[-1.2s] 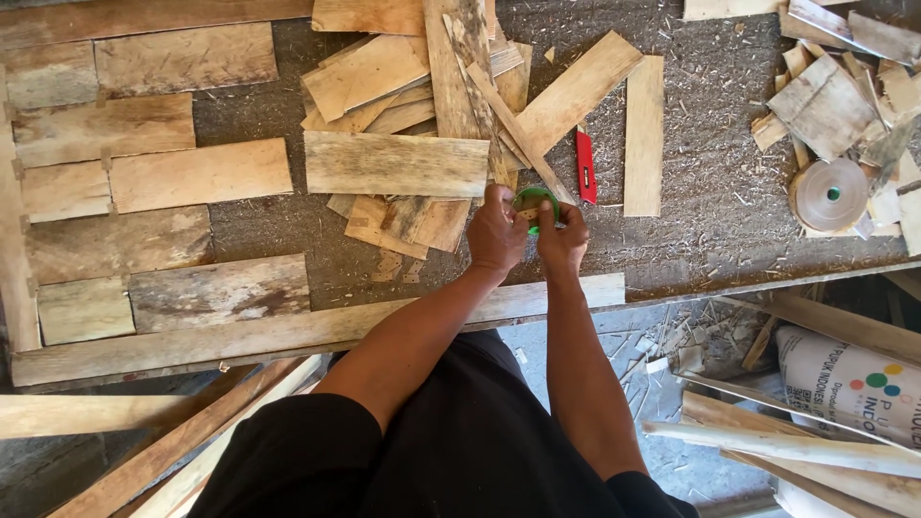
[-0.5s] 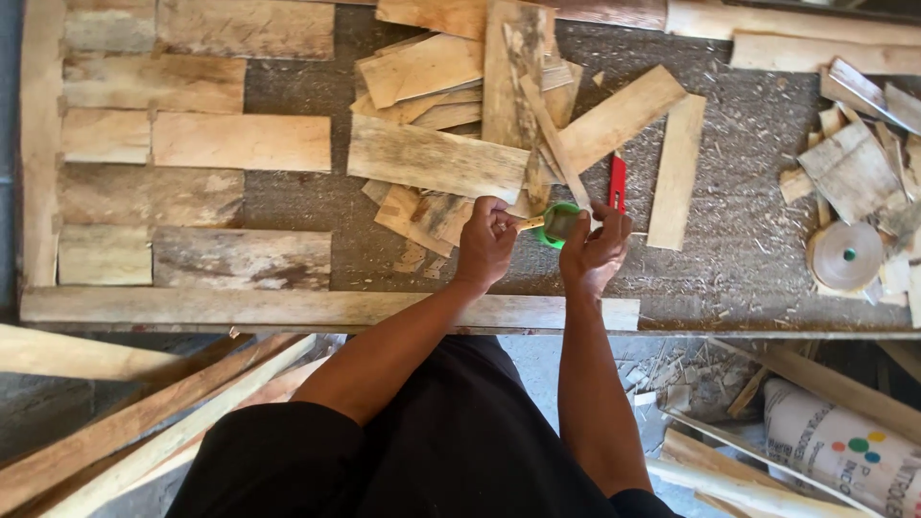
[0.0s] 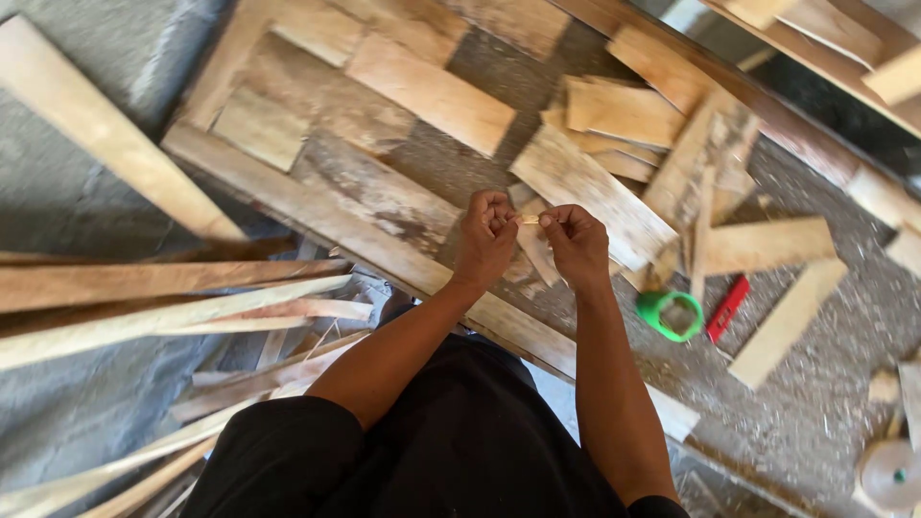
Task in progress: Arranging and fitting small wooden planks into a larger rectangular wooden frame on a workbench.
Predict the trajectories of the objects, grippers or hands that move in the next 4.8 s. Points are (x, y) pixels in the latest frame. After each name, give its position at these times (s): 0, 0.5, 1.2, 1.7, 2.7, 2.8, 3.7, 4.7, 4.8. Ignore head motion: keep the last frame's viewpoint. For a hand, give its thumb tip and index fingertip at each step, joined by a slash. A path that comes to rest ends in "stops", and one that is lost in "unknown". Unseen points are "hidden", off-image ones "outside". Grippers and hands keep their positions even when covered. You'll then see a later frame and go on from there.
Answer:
small strip of brown paper tape: (528, 219) (335, 165) (240, 130) (239, 131) (201, 134) (201, 134) (196, 129) (199, 121) (199, 121)
left hand: (518, 220)/(505, 195) (325, 181)/(295, 170) (239, 164)/(186, 130) (249, 166)/(174, 120) (214, 153)/(164, 114) (194, 150)/(163, 113) (188, 135)/(171, 112) (191, 137)/(174, 111) (192, 135)/(178, 114)
right hand: (544, 217)/(544, 220) (353, 156)/(356, 160) (242, 121)/(248, 121) (242, 123)/(245, 123) (211, 126)/(216, 124) (216, 122)/(219, 123) (197, 120)/(204, 121) (203, 99)/(207, 96) (206, 93)/(207, 93)

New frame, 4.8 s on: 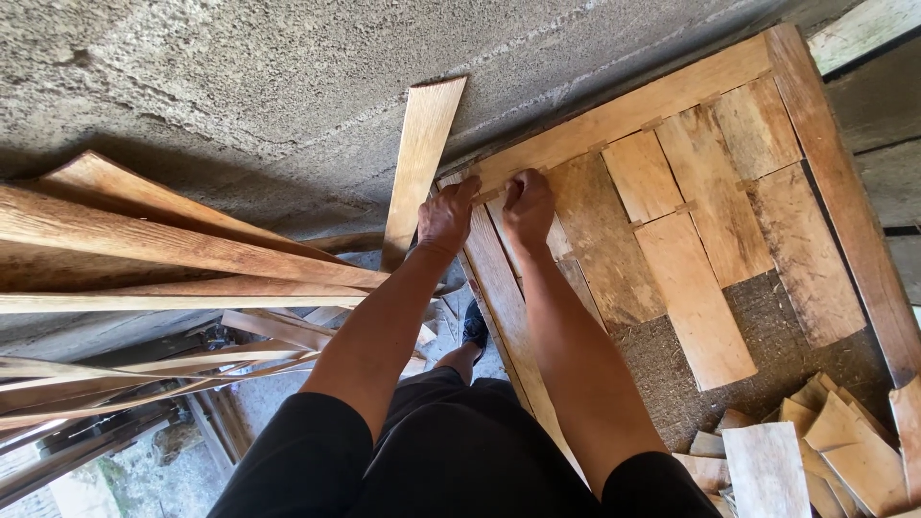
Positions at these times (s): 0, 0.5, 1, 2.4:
left hand: (471, 201)/(476, 179) (466, 212)/(478, 197) (455, 226)/(469, 198) (468, 233)/(479, 202)
right hand: (511, 180)/(513, 182) (475, 230)/(491, 188) (480, 227)/(495, 184) (491, 219)/(500, 179)

